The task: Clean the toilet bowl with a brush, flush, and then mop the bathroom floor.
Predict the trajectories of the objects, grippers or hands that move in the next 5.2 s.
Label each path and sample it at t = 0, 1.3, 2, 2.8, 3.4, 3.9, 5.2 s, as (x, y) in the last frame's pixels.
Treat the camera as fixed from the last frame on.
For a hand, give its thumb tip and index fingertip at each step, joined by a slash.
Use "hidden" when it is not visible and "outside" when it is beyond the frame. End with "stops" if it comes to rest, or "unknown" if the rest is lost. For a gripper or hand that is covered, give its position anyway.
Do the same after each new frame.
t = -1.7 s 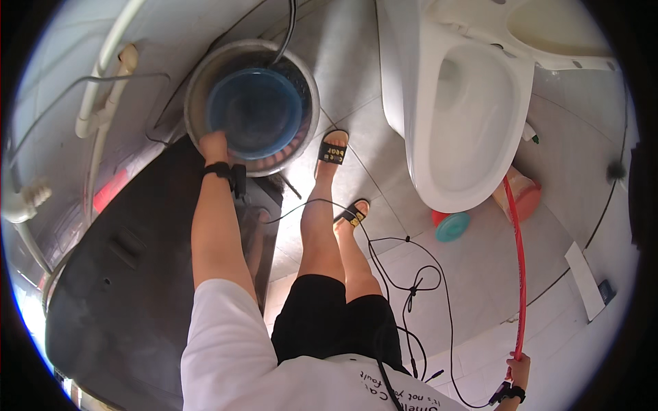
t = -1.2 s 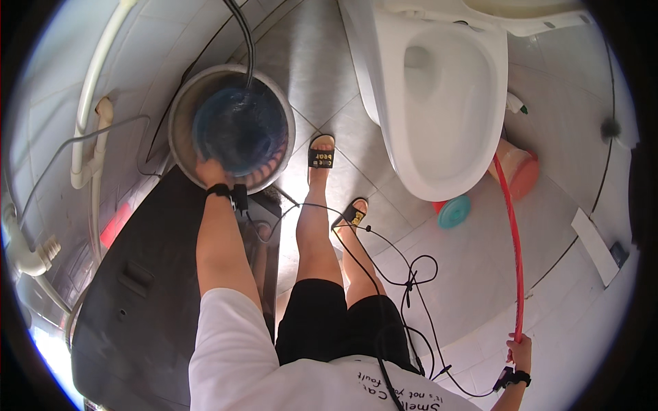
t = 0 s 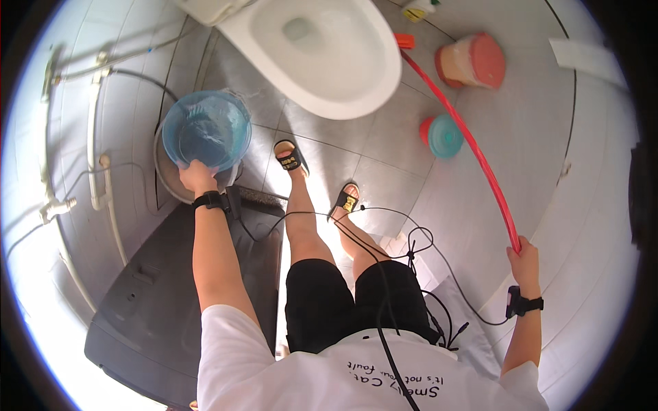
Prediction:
translucent blue plastic basin: (207, 130) (380, 127) (415, 108) (489, 91) (472, 95) (483, 91) outside
red-handled floor brush with orange head: (472, 142) (439, 121) (432, 162) (385, 276) (414, 229) (365, 315) (415, 188)
left hand: (196, 161)/(183, 155) (381, 125)/(366, 123) (409, 80)/(406, 65) (481, 74)/(505, 66) (474, 73)/(494, 62) (486, 70)/(501, 55) outside
right hand: (511, 247)/(515, 238) (454, 212)/(454, 212) (416, 268)/(417, 271) (367, 371)/(366, 373) (380, 301)/(375, 301) (338, 387)/(336, 388) (416, 289)/(419, 299)

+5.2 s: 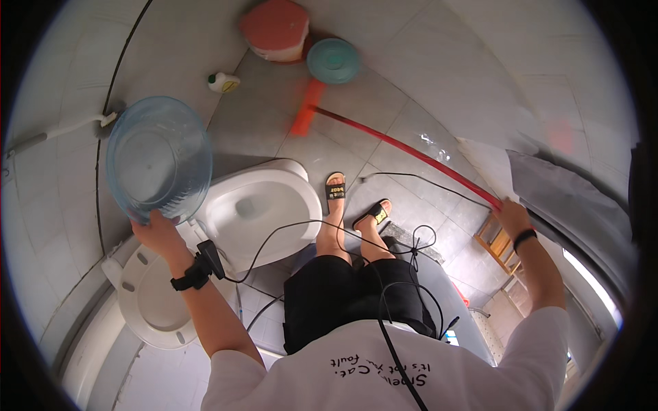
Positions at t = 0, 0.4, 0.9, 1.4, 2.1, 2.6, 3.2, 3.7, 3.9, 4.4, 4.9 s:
translucent blue plastic basin: (159, 160) (159, 134) (164, 126) (183, 104) (250, 75) (298, 76) (236, 90) (206, 121) (206, 176) (295, 307) (309, 295)
red-handled floor brush with orange head: (406, 148) (462, 194) (343, 168) (495, 209) (475, 215) (487, 240) (487, 219) (479, 203) (438, 162) (422, 131) (413, 81)
left hand: (154, 210)/(137, 198) (152, 190)/(129, 184) (155, 185)/(128, 174) (165, 172)/(132, 156) (205, 158)/(160, 129) (247, 147)/(208, 110) (204, 157)/(175, 134) (188, 181)/(173, 172) (199, 236)/(175, 221) (311, 325)/(305, 329) (314, 305)/(301, 315)
right hand: (494, 205)/(506, 205) (526, 272)/(533, 278) (421, 203)/(428, 199) (547, 271)/(555, 272) (504, 277)/(506, 283) (509, 308)/(512, 314) (515, 289)/(519, 294) (537, 281)/(545, 286) (534, 221)/(546, 222) (530, 147)/(540, 138) (552, 121)/(561, 120)

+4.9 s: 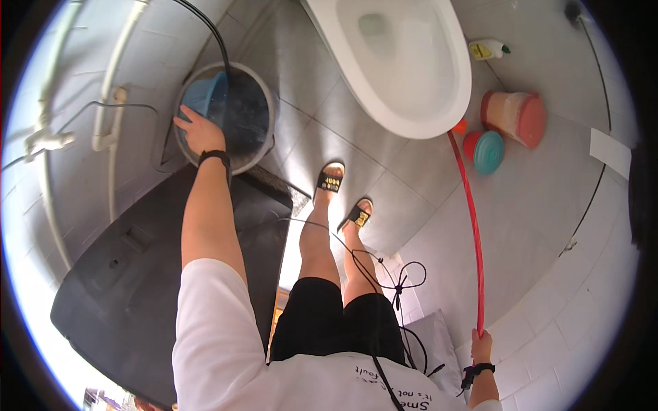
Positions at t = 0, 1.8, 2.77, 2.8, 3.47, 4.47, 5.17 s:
translucent blue plastic basin: (221, 111) (384, 175) (429, 167) (429, 168) (381, 176) (234, 128) (234, 128)
red-handled floor brush with orange head: (474, 221) (442, 197) (468, 144) (466, 145) (465, 190) (425, 245) (358, 115)
left hand: (202, 123)/(180, 104) (360, 190)/(356, 189) (397, 171)/(413, 146) (398, 172)/(415, 147) (342, 186)/(352, 156) (337, 202)/(339, 180) (386, 150)/(390, 148)
right hand: (476, 328)/(476, 334) (426, 283)/(427, 287) (453, 216)/(453, 216) (451, 218)/(451, 219) (444, 280)/(442, 283) (463, 334)/(470, 333) (448, 242)/(456, 239)

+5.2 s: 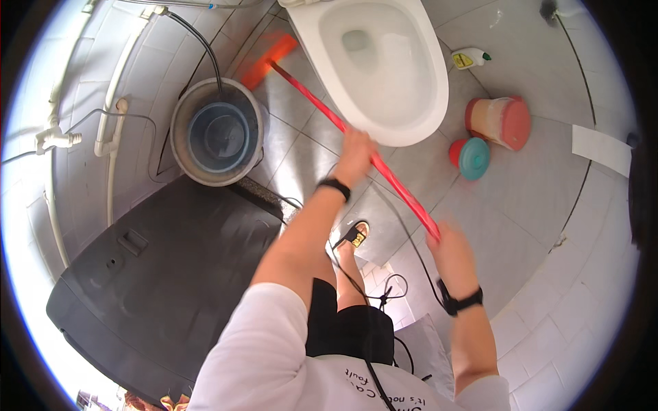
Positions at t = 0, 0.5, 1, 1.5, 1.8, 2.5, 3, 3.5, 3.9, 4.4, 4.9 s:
red-handled floor brush with orange head: (339, 123) (387, 227) (407, 282) (345, 292) (373, 309) (354, 337) (348, 319) (360, 343) (412, 290) (440, 165) (422, 275)
left hand: (367, 155)/(372, 154) (410, 245)/(413, 243) (403, 289)/(402, 286) (335, 274)/(331, 269) (372, 320)/(374, 317) (346, 343)/(349, 342) (343, 303)/(346, 300) (350, 347)/(352, 345) (409, 270)/(409, 269) (427, 149)/(433, 140) (400, 305)/(397, 301)
right hand: (430, 236)/(438, 233) (469, 322)/(476, 315) (450, 372)/(456, 363) (378, 350)/(381, 346) (394, 396)/(401, 390) (351, 407)/(355, 403) (332, 370)/(335, 366) (337, 404)/(342, 401) (393, 355)/(399, 350) (448, 235)/(451, 229) (417, 383)/(418, 377)

